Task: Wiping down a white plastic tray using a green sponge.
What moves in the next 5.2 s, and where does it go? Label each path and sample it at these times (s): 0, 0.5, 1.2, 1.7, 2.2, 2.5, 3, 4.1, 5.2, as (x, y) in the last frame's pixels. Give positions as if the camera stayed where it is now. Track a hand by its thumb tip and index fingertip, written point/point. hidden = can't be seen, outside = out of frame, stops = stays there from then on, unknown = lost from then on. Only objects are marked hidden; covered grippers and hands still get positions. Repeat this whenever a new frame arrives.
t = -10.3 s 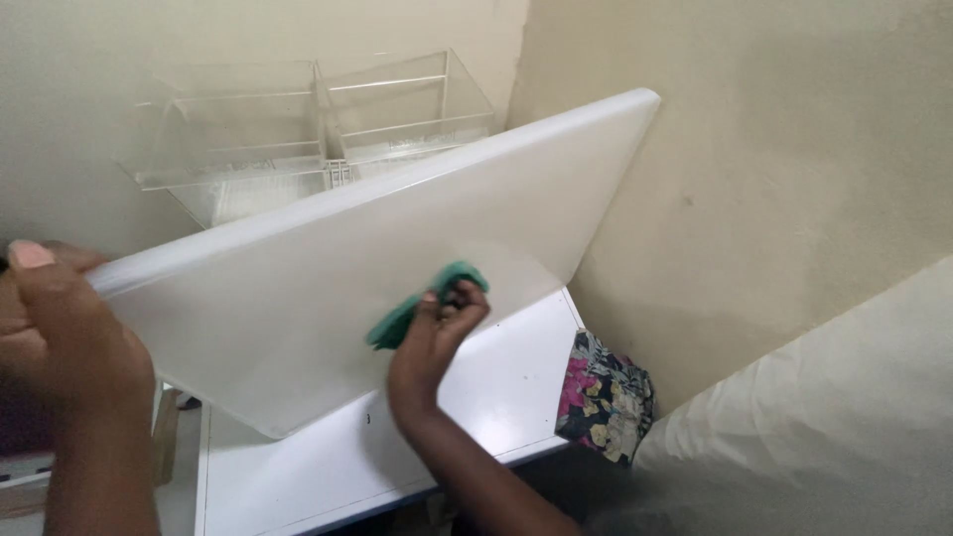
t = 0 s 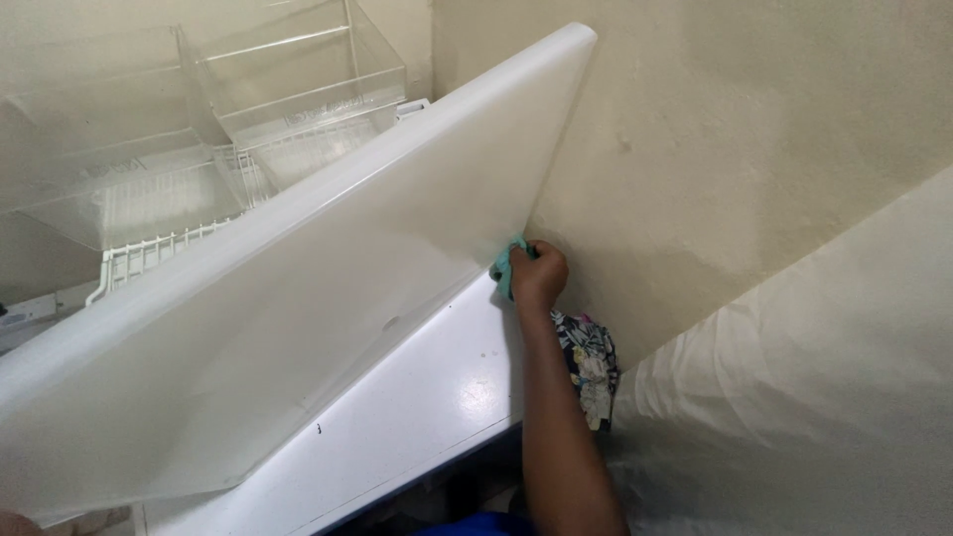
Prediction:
white translucent plastic tray: hidden hidden hidden hidden (336, 224) (334, 209) (322, 215) (312, 228) (329, 216)
green sponge: (508, 265) (455, 319) (400, 355) (378, 391) (525, 232) (360, 303) (345, 362) (229, 380) (297, 373)
right hand: (517, 248)/(523, 248) (456, 298)/(460, 307) (398, 330)/(403, 339) (370, 373)/(380, 369) (502, 244)/(521, 230) (342, 318)/(347, 304) (372, 338)/(361, 319) (237, 402)/(217, 385) (322, 391)/(313, 358)

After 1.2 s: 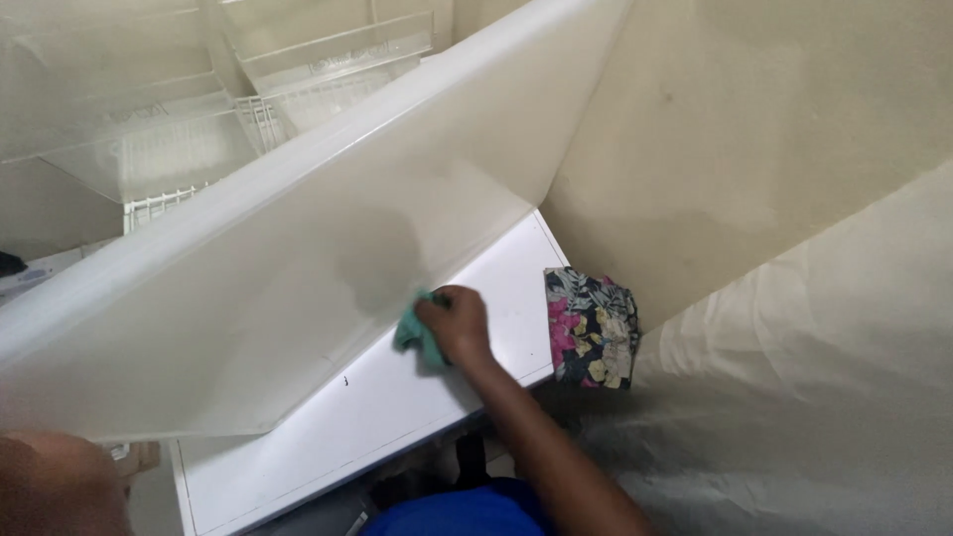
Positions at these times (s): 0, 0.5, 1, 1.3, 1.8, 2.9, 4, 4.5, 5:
green sponge: (420, 329) (401, 362) (547, 207) (385, 274) (371, 332) (262, 347) (323, 344) (283, 393) (311, 364)
right hand: (419, 305)/(423, 315) (394, 345)/(401, 342) (524, 218)/(542, 205) (368, 289)/(373, 275) (398, 308)/(385, 292) (269, 368)/(251, 351) (347, 362)/(340, 328) (310, 407)/(294, 378) (322, 378)/(317, 357)

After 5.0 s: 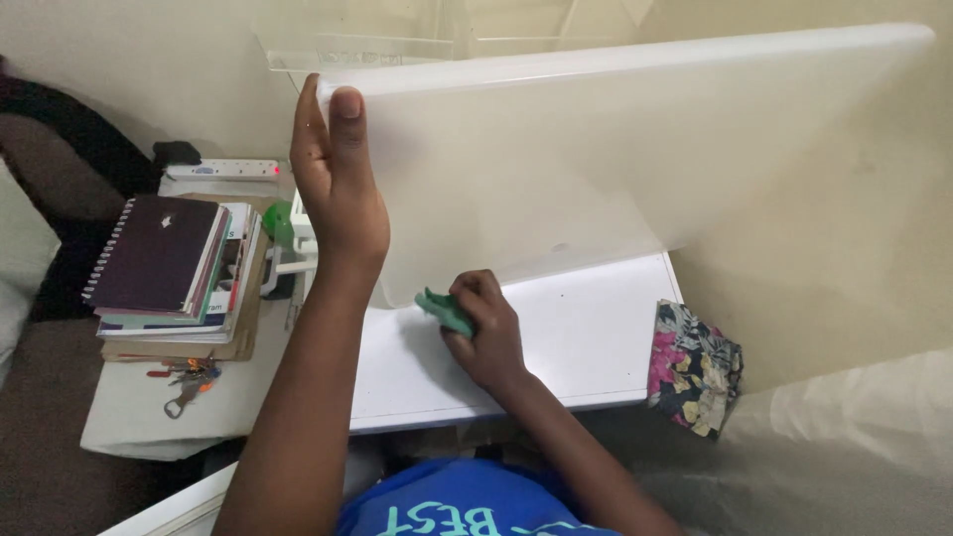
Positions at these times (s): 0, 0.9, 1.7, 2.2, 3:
green sponge: (444, 311) (405, 292) (434, 316) (404, 335) (397, 318)
left hand: (345, 107)/(319, 75) (340, 111)/(342, 75) (341, 113)/(353, 83) (342, 119)/(344, 93) (335, 120)/(350, 101)
right hand: (450, 327)/(450, 307) (421, 283)/(411, 261) (434, 317)/(426, 285) (407, 322)/(394, 300) (405, 326)/(391, 300)

